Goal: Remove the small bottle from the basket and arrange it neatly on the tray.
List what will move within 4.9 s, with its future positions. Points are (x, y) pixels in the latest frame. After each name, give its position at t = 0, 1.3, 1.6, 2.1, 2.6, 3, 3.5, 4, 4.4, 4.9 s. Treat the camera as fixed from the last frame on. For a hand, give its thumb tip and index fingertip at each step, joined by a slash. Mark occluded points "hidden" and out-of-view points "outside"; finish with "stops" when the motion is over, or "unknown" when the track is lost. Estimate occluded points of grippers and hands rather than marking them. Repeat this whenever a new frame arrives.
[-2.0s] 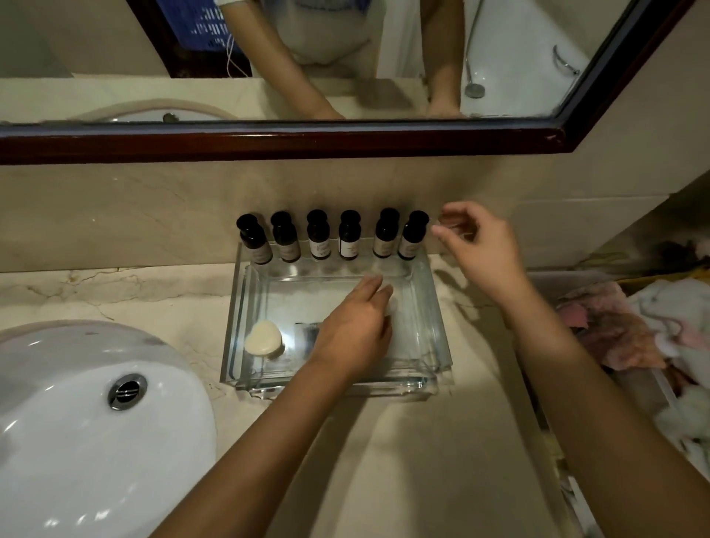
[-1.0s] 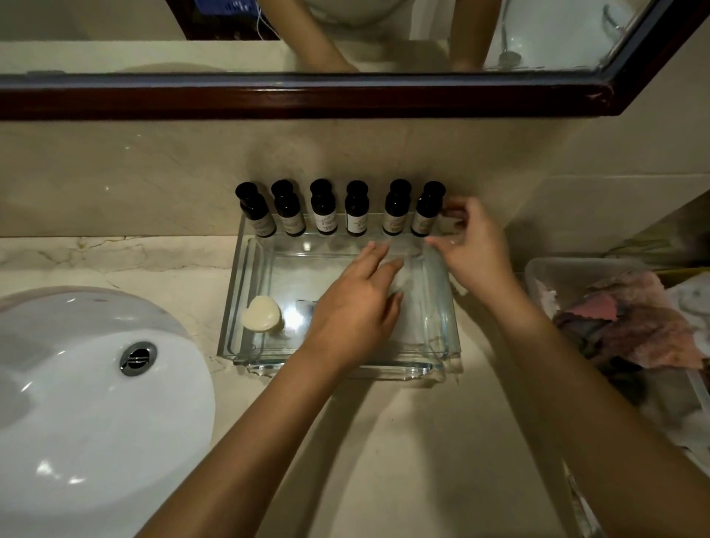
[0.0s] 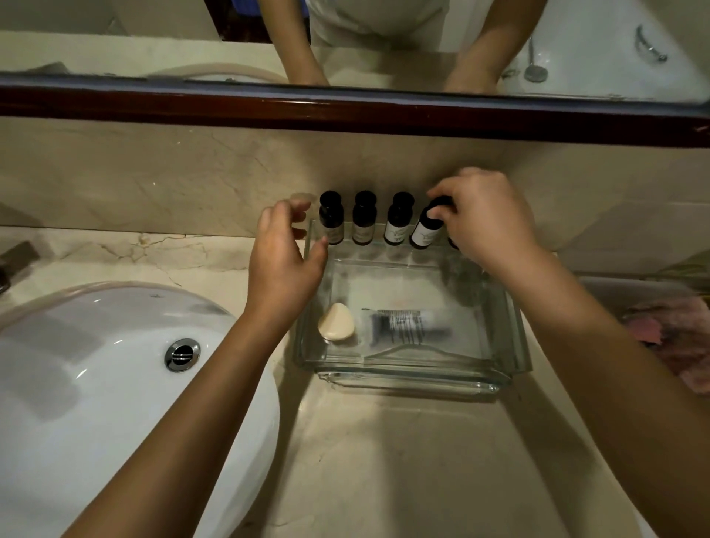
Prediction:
left hand: (325, 231)/(308, 196) (437, 278)/(431, 233) (444, 278)/(438, 236) (439, 277)/(432, 237) (441, 283)/(433, 242) (440, 283)/(433, 242) (455, 289)/(450, 247) (442, 319)/(441, 297) (175, 534)/(208, 463) unknown
right hand: (433, 199)/(425, 184) (430, 210)/(423, 182) (432, 209)/(421, 183) (446, 211)/(435, 171) (475, 211)/(470, 182) (483, 215)/(480, 172) (496, 231)/(510, 200) (508, 253)/(517, 249) (277, 392)/(280, 364) unknown

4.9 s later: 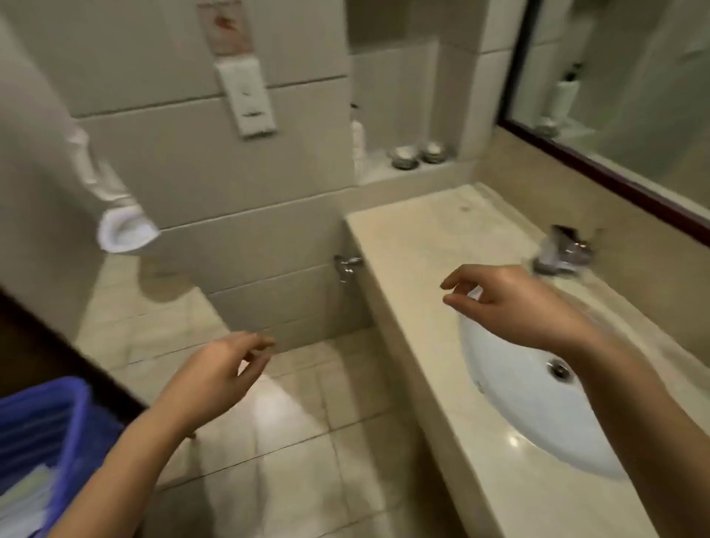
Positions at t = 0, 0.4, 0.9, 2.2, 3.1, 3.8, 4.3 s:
small dark bottle with pale label: hidden hidden outside hidden outside (228, 250) (592, 342)
small dark bottle with pale label: hidden hidden outside outside outside (197, 229) (703, 386)
left hand: (275, 354)/(277, 344) outside outside outside outside (199, 248)/(211, 247) (612, 348)/(628, 355)
right hand: (442, 292)/(436, 284) outside outside outside outside (223, 235)/(217, 234) (709, 381)/(684, 368)

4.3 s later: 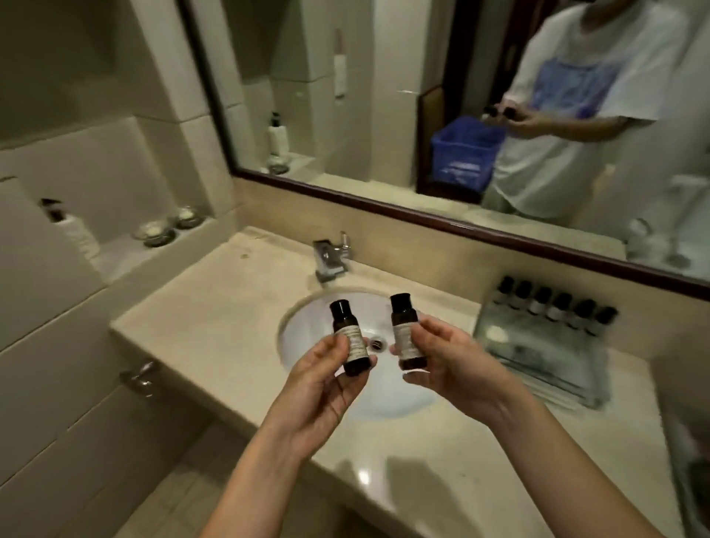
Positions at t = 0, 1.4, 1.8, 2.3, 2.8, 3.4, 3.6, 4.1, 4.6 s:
small dark bottle with pale label: (349, 337) (512, 312) (496, 296) (496, 302) (500, 300) stops
small dark bottle with pale label: (407, 332) (574, 344) (542, 314) (523, 307) (516, 306) (515, 307) (516, 306) (516, 305) (520, 300)
left hand: (350, 343)/(364, 339) (521, 327)/(513, 307) (508, 308)/(497, 293) (503, 312)/(494, 300) (505, 310)/(499, 301) (502, 310)/(496, 300) (501, 310)/(496, 298) (501, 311)/(494, 299) (498, 310)/(485, 291)
right hand: (403, 330)/(393, 327) (556, 349)/(568, 336) (527, 318)/(541, 308) (511, 311)/(523, 303) (506, 313)/(519, 308) (507, 314)/(519, 310) (506, 313)/(519, 309) (508, 314)/(519, 309) (518, 319)/(532, 312)

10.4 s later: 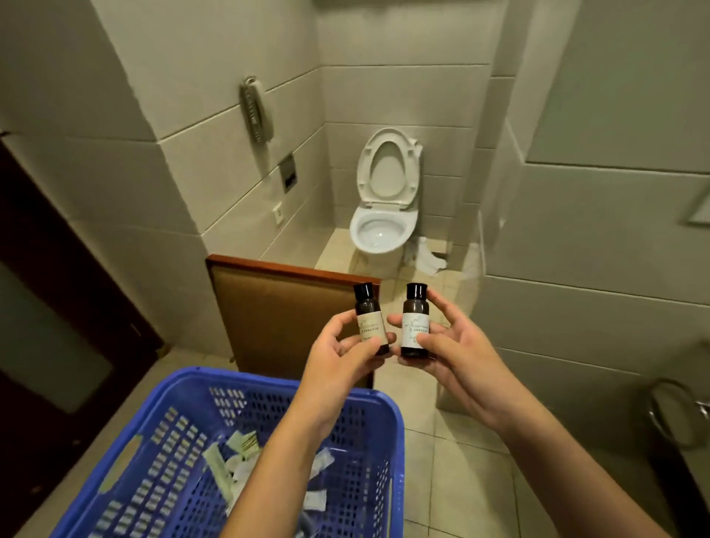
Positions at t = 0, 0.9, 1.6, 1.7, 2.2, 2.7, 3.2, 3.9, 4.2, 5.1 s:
small dark bottle with cream label: (371, 321) outside hidden hidden hidden hidden hidden hidden hidden hidden
small dark bottle with white label: (415, 322) outside hidden hidden hidden hidden hidden hidden hidden hidden
left hand: (378, 336)/(375, 309) outside unknown

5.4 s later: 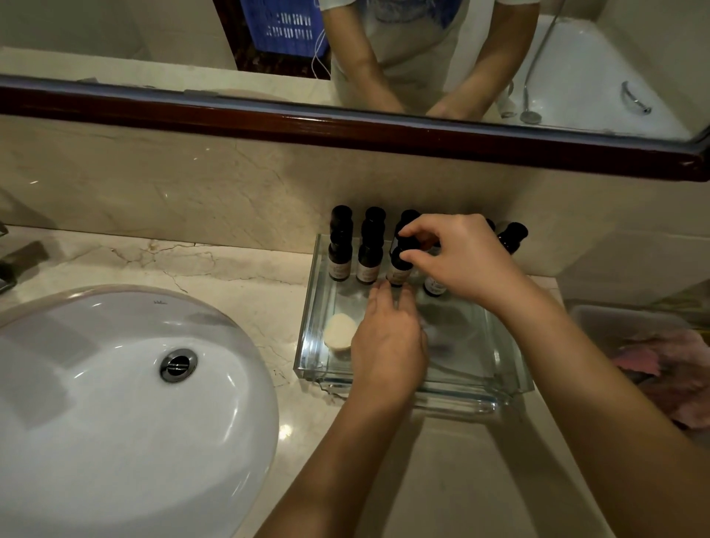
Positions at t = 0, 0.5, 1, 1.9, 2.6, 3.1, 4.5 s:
small dark bottle with white label: (435, 285) (435, 285) (439, 270) (439, 265) stops
left hand: (413, 314)/(403, 269) (430, 323)/(428, 293) (441, 326)/(447, 277) (447, 319)/(443, 271) (457, 317)/(448, 270) (442, 379)/(440, 357) (216, 530)/(236, 487)
right hand: (400, 248)/(395, 225) (491, 244)/(477, 216) (445, 254)/(438, 230) (441, 260)/(433, 233) (442, 261)/(438, 223) (512, 287)/(507, 273) (436, 442)/(425, 445)

